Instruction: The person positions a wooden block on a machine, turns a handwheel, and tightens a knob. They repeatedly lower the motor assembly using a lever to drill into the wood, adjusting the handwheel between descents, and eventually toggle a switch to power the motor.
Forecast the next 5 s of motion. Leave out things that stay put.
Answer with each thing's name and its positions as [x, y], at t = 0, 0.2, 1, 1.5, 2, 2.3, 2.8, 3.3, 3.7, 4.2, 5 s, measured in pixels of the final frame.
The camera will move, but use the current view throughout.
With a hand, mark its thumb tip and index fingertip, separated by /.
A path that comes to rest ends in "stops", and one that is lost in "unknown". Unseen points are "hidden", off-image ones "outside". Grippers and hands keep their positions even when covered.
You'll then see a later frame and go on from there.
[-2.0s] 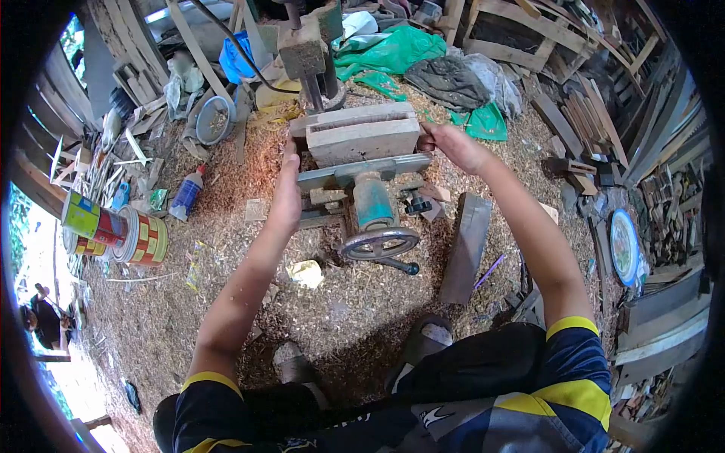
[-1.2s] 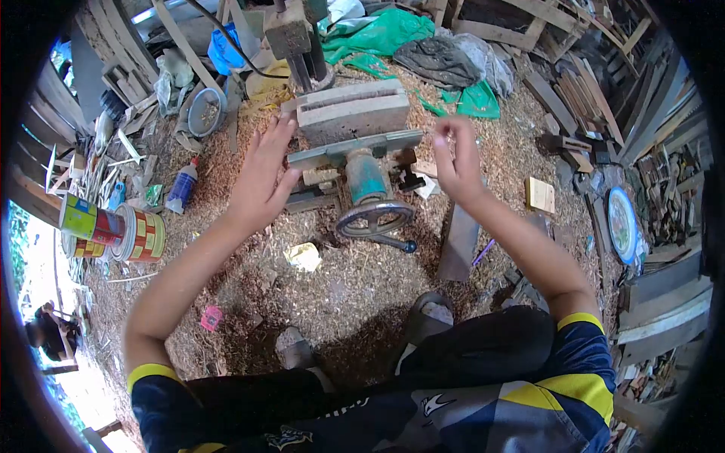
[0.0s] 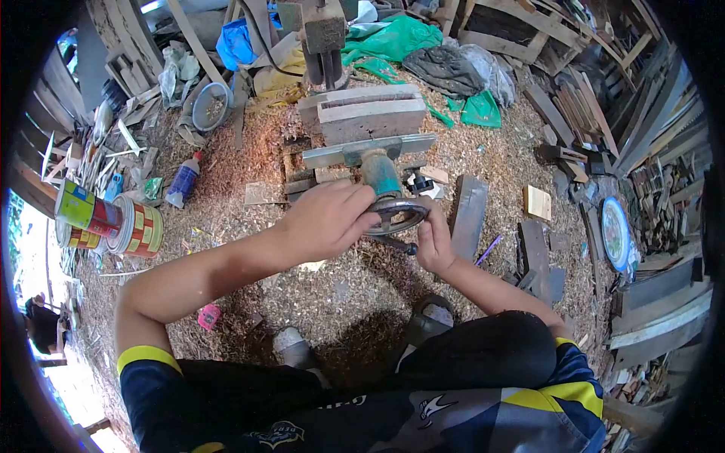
left hand: [374, 226]/[367, 207] [374, 221]/[366, 210] [372, 222]/[365, 208] [384, 220]/[371, 203] [381, 218]/[371, 205] [388, 207]/[382, 206] [359, 231]/[357, 205] [366, 240]/[357, 219] [361, 234]/[354, 203] [363, 228]/[364, 211] [361, 225]/[367, 213]
right hand: [420, 226]/[413, 205] [427, 222]/[419, 206] [414, 239]/[415, 228] [405, 214]/[408, 209] [405, 210]/[410, 211] [420, 189]/[413, 204] [362, 193]/[374, 197] [390, 217]/[377, 186] [418, 168]/[403, 142] [411, 213]/[409, 197] [403, 212]/[413, 205]

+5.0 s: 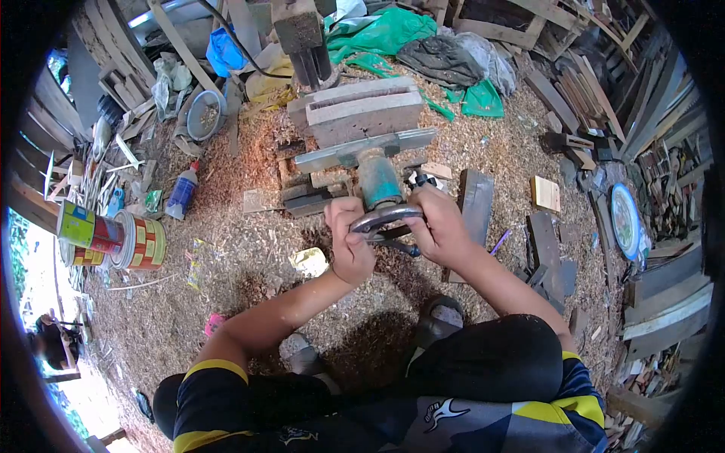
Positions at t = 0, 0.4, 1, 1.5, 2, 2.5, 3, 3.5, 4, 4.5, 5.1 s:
metal handwheel: [386, 220] [391, 218] [399, 217] [386, 221] [400, 217] [382, 222] [410, 224] [398, 222] [384, 221] [410, 216] [398, 213]
left hand: [357, 233]/[365, 218] [381, 212]/[373, 213] [393, 207]/[386, 209] [357, 219]/[368, 219] [395, 204]/[390, 211] [354, 213]/[365, 215] [417, 204]/[406, 198] [419, 208]/[405, 208] [365, 214]/[371, 218] [411, 202]/[398, 203] [418, 208]/[392, 216]
right hand: [402, 216]/[413, 208] [418, 217]/[403, 212] [434, 209]/[407, 210] [392, 218]/[390, 217] [418, 207]/[410, 206] [386, 217]/[394, 212] [433, 205]/[407, 207] [436, 208]/[405, 206] [387, 216]/[395, 216] [437, 204]/[421, 208] [425, 215]/[404, 210]

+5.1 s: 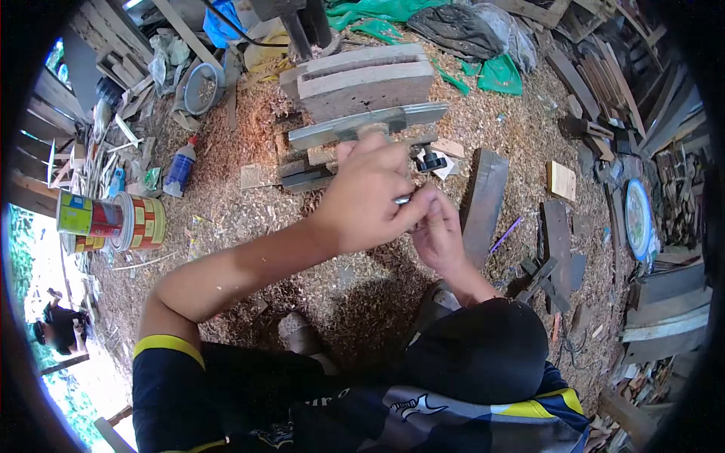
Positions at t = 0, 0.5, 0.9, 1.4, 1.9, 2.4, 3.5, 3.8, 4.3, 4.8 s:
metal handwheel: [401, 200] [400, 201] [386, 208] [399, 208] [417, 207] [395, 204] [412, 198] [401, 203] [398, 204] [407, 205]
left hand: [424, 198]/[393, 205] [404, 201]/[384, 204] [367, 200]/[367, 208] [386, 191]/[384, 188] [423, 196]/[405, 199] [424, 207]/[397, 203] [408, 188]/[400, 198] [392, 194]/[387, 203] [394, 192]/[390, 207] [410, 210]/[390, 202]
right hand: [431, 204]/[408, 196] [425, 201]/[423, 211] [381, 215]/[404, 204] [409, 205]/[412, 199] [447, 198]/[410, 205] [437, 189]/[411, 208] [440, 187]/[403, 200] [428, 198]/[415, 217] [422, 206]/[408, 214] [437, 170]/[450, 143]

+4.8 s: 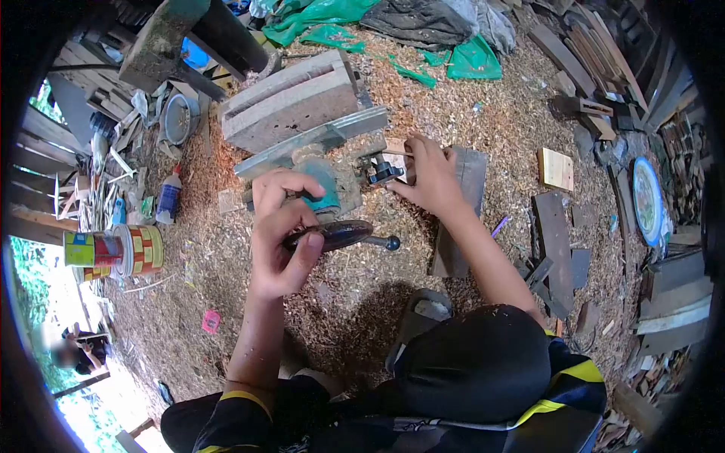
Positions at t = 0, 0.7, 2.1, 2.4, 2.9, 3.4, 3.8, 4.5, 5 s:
metal handwheel: [326, 236] [324, 245] [313, 246] [322, 237] [315, 239] [286, 252] [286, 251] [291, 225] [305, 241]
small pale wood offcut: [401, 147] [411, 158] [505, 122] stops
left hand: [325, 242]/[310, 233] [313, 220]/[309, 226] [267, 221]/[286, 231] [287, 222]/[298, 231] [273, 230]/[290, 240] [183, 256]/[230, 244] [67, 247]/[102, 223] [230, 199]/[258, 201] [233, 199]/[268, 209]
right hand: [399, 178]/[410, 147] [410, 185]/[417, 156] [405, 190]/[406, 167] [341, 237]/[347, 219] [344, 239]/[343, 219] [332, 236]/[326, 214] [266, 218]/[271, 212] [317, 193]/[322, 164] [333, 206]/[323, 188]

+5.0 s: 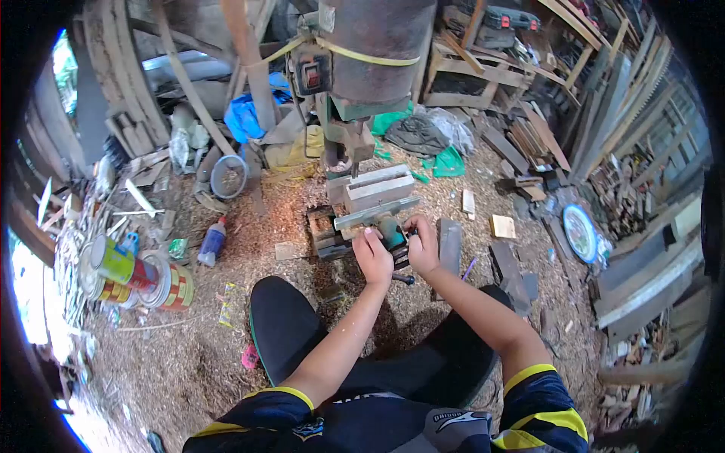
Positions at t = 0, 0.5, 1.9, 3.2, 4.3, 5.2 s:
left hand: [366, 229]/[378, 239] [364, 231]/[379, 241] [375, 232]/[382, 242] [382, 229]/[385, 239] stops

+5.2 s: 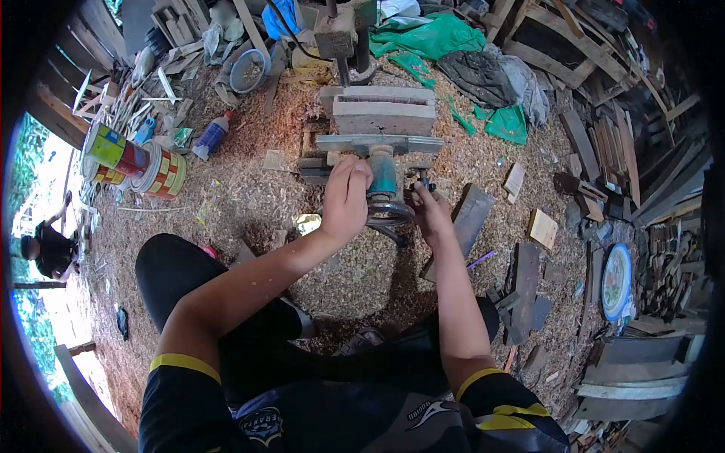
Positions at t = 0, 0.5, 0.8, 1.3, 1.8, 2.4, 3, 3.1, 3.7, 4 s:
right hand: [418, 182]/[414, 194] [411, 190]/[426, 191] [425, 183]/[420, 187] [412, 188]/[423, 191] [415, 180]/[418, 185] [424, 176]/[414, 186] [426, 178]/[416, 184] [413, 183]/[428, 186] [411, 182]/[425, 187] [434, 179]/[414, 186]

